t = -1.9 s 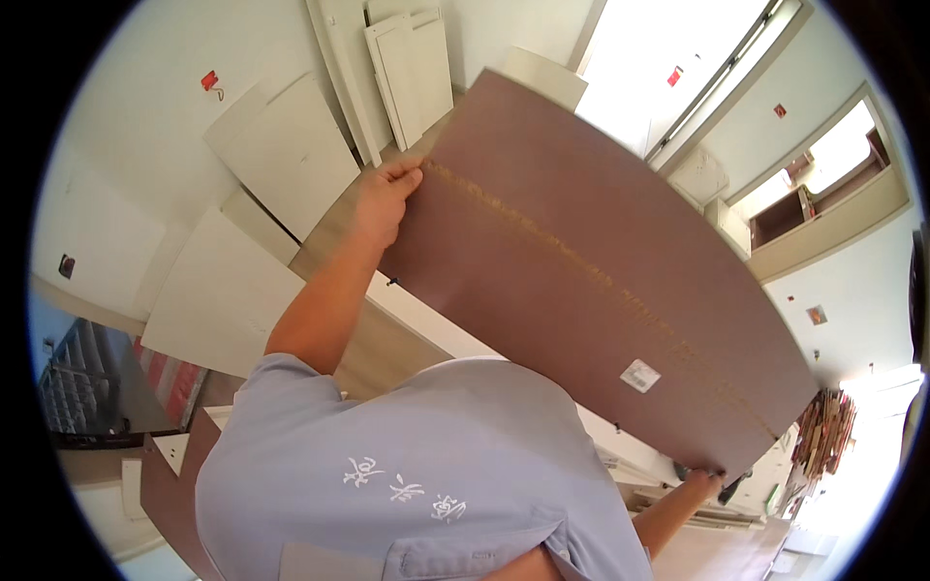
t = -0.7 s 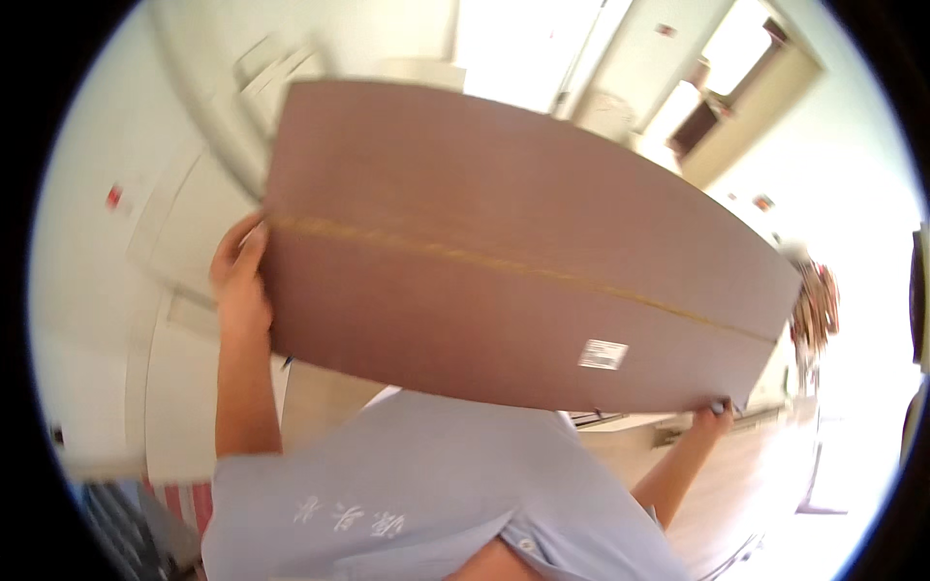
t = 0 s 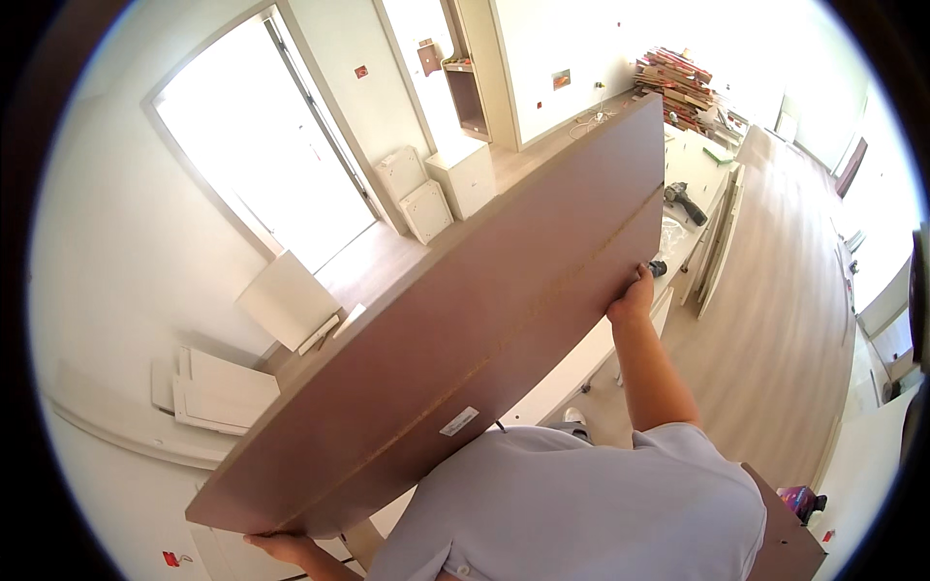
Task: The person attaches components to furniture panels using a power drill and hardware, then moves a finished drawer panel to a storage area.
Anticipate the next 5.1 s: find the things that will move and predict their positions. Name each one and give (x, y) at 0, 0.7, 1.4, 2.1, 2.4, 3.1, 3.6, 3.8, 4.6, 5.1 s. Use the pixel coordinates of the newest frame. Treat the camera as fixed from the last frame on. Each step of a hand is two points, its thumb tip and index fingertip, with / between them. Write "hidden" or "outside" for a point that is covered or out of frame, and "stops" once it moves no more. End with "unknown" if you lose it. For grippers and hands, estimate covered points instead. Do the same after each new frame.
long brown panel with a glue stripe: (472, 356) (536, 415) (537, 425) (502, 413) (498, 409) (494, 403) (499, 402) (506, 403) (485, 388) (487, 400)
left hand: (247, 538)/(250, 515) (292, 550)/(295, 537) (294, 544)/(300, 536) (284, 539)/(283, 528) (292, 540)/(293, 528) (277, 528)/(280, 518) (261, 523)/(264, 510) (273, 520)/(275, 509) (296, 504)/(301, 493) (307, 501)/(320, 502)
right hand: (641, 264)/(623, 252) (645, 280)/(633, 271) (635, 297)/(621, 290) (601, 337)/(586, 336) (596, 334)/(580, 334) (590, 332)/(578, 332) (604, 332)/(595, 339) (660, 291)/(651, 288) (633, 252)/(631, 251) (591, 268)/(603, 273)

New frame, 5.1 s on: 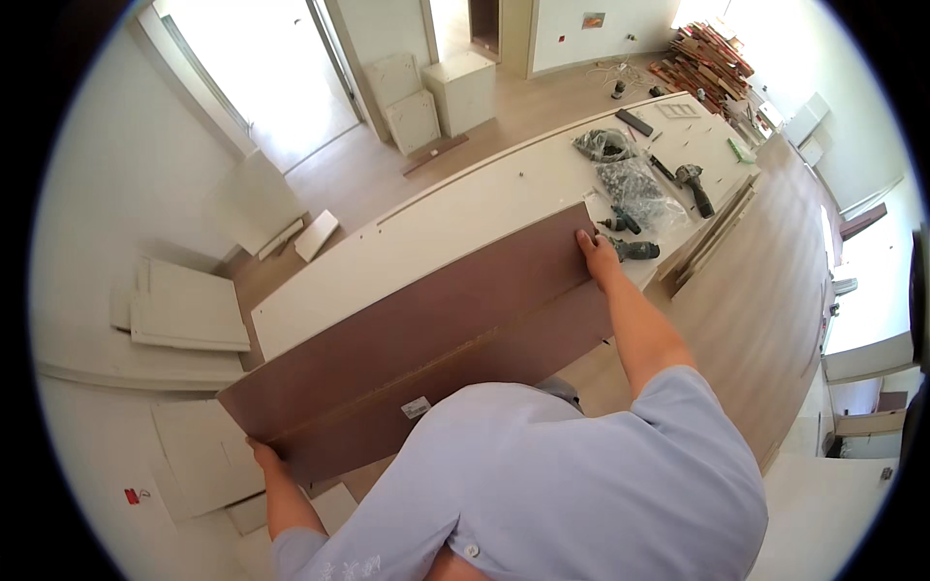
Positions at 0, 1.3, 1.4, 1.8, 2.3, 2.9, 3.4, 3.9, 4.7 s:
long brown panel with a glue stripe: (433, 356) (431, 361) (435, 351) (431, 352) (433, 350) (449, 336) stops
left hand: (245, 439)/(258, 437) (301, 449)/(294, 448) (303, 452)/(293, 450) (361, 451)/(334, 438) (382, 459)/(347, 432) (417, 412)/(388, 403) (476, 397)/(441, 384) (482, 399)/(445, 384) (481, 407)/(446, 376)
right hand: (577, 233)/(587, 240) (568, 319)/(581, 296) (577, 326)/(591, 303) (580, 340)/(592, 313) (579, 343)/(594, 313) (586, 337)/(580, 309) (576, 313)/(566, 287) (578, 305)/(564, 285) (571, 307)/(563, 278)

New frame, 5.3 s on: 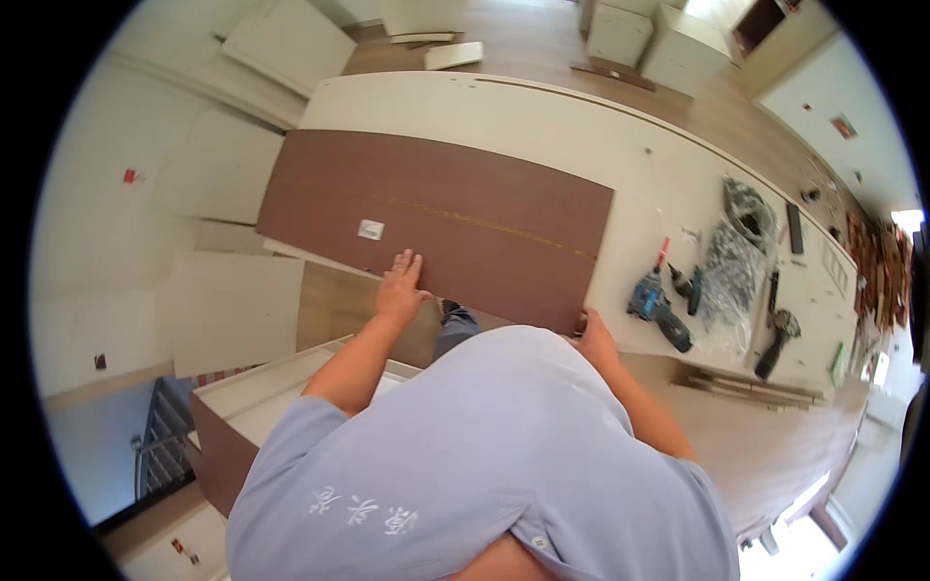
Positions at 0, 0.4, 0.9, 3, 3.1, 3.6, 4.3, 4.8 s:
long brown panel with a glue stripe: (433, 215) (440, 195) (468, 170) (440, 184) (435, 186) (436, 186) (446, 183) (448, 132)
left hand: (427, 297)/(417, 255) (444, 282)/(431, 242) (453, 259)/(446, 228) (429, 275)/(429, 227) (427, 277)/(427, 229) (428, 279)/(427, 230) (441, 279)/(437, 234) (455, 260)/(460, 230)
right hand: (560, 336)/(582, 309) (584, 320)/(601, 283) (598, 299)/(611, 267) (580, 300)/(588, 281) (581, 299)/(591, 281) (576, 303)/(590, 278) (578, 298)/(576, 288) (577, 278)/(580, 266)

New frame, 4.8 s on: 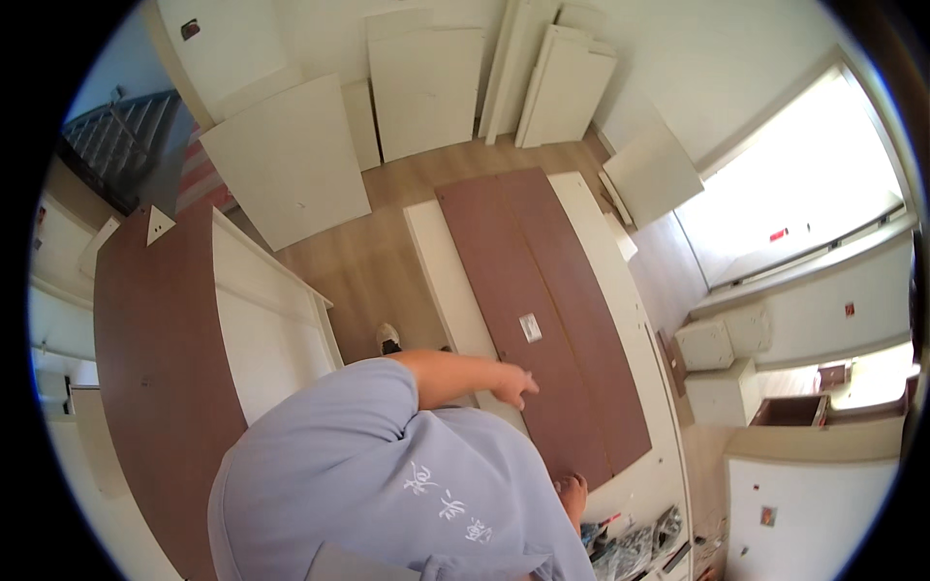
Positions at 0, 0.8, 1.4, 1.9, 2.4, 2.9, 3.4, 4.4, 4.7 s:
large white panel with a narrower white board: (291, 163) (291, 163) (291, 163) (289, 147) (270, 141) (276, 122) (289, 111) (313, 84) hidden
left hand: (517, 408)/(535, 391) (327, 252)/(324, 252) (299, 182)/(296, 182) (264, 98)/(257, 85) (257, 126)/(248, 104) (263, 128)/(245, 108) (257, 121)/(245, 103) (408, 115)/(402, 114) (441, 81)/(439, 82)
right hand: (557, 486)/(564, 480) (499, 291)/(523, 272) (490, 169)/(499, 165) (457, 149)/(464, 148) (458, 123)/(461, 125) (456, 107)/(458, 111) (482, 135)/(485, 140) (572, 148)/(574, 155) (556, 158)/(556, 166)

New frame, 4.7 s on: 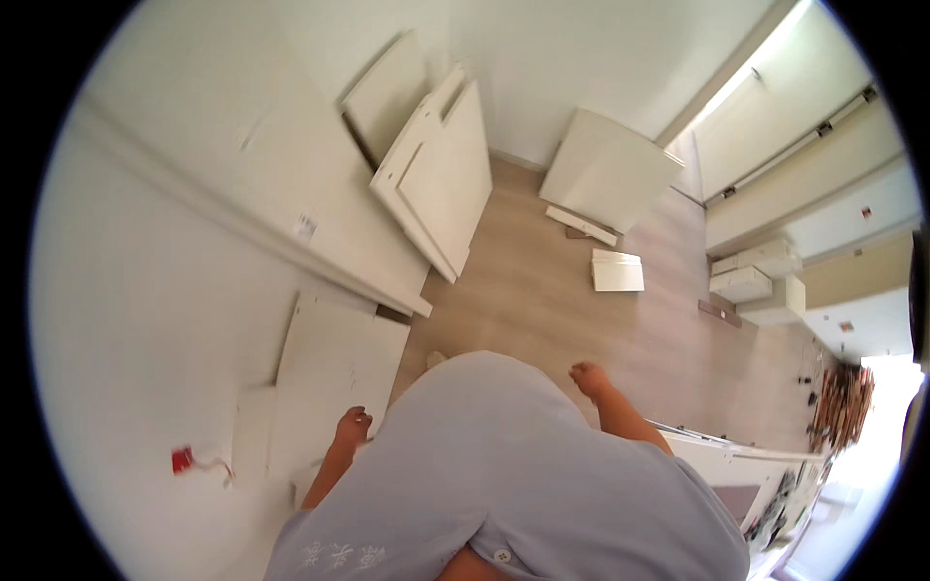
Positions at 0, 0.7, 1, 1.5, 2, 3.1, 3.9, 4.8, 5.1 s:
small square brown panel: hidden hidden hidden hidden (588, 148) (592, 178) (556, 136) (545, 192) (553, 182)
pair of square white panels: (607, 171) (607, 171) (607, 171) (610, 174) (607, 188) (614, 204) (612, 191) (612, 173) (619, 176)
left hand: (370, 419)/(364, 411) (439, 299)/(434, 300) (477, 259)/(471, 262) (489, 226)/(486, 229) (538, 188)/(534, 193) (564, 177)/(564, 179) (524, 162)/(518, 161) (505, 216)/(497, 215) (510, 203)/(502, 200)
right hand: (570, 373)/(572, 371) (610, 357)/(610, 364) (644, 212)/(646, 216) (634, 154)/(635, 144) (630, 174)/(631, 162) (630, 183)/(628, 170) (626, 176)/(627, 165) (625, 158)/(626, 142) (617, 172)/(623, 161)

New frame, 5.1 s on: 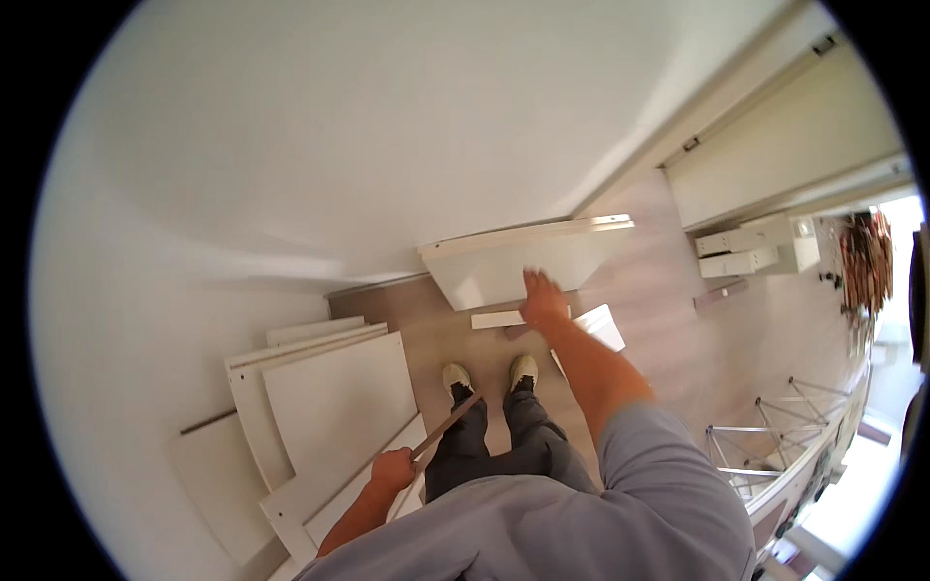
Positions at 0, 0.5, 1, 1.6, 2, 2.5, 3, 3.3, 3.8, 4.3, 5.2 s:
small square brown panel: (445, 424) (534, 415) (669, 539) outside outside outside outside outside outside outside (737, 563)
left hand: (417, 465)/(407, 461) (441, 396)/(437, 382) (595, 504)/(600, 490) (658, 567)/(656, 561) (664, 567)/(663, 561) outside outside outside outside outside/(687, 576) (684, 576)/(705, 563)
right hand: (526, 304)/(529, 270) (583, 487)/(589, 481) (586, 547)/(583, 538) outside outside outside outside outside outside outside outside

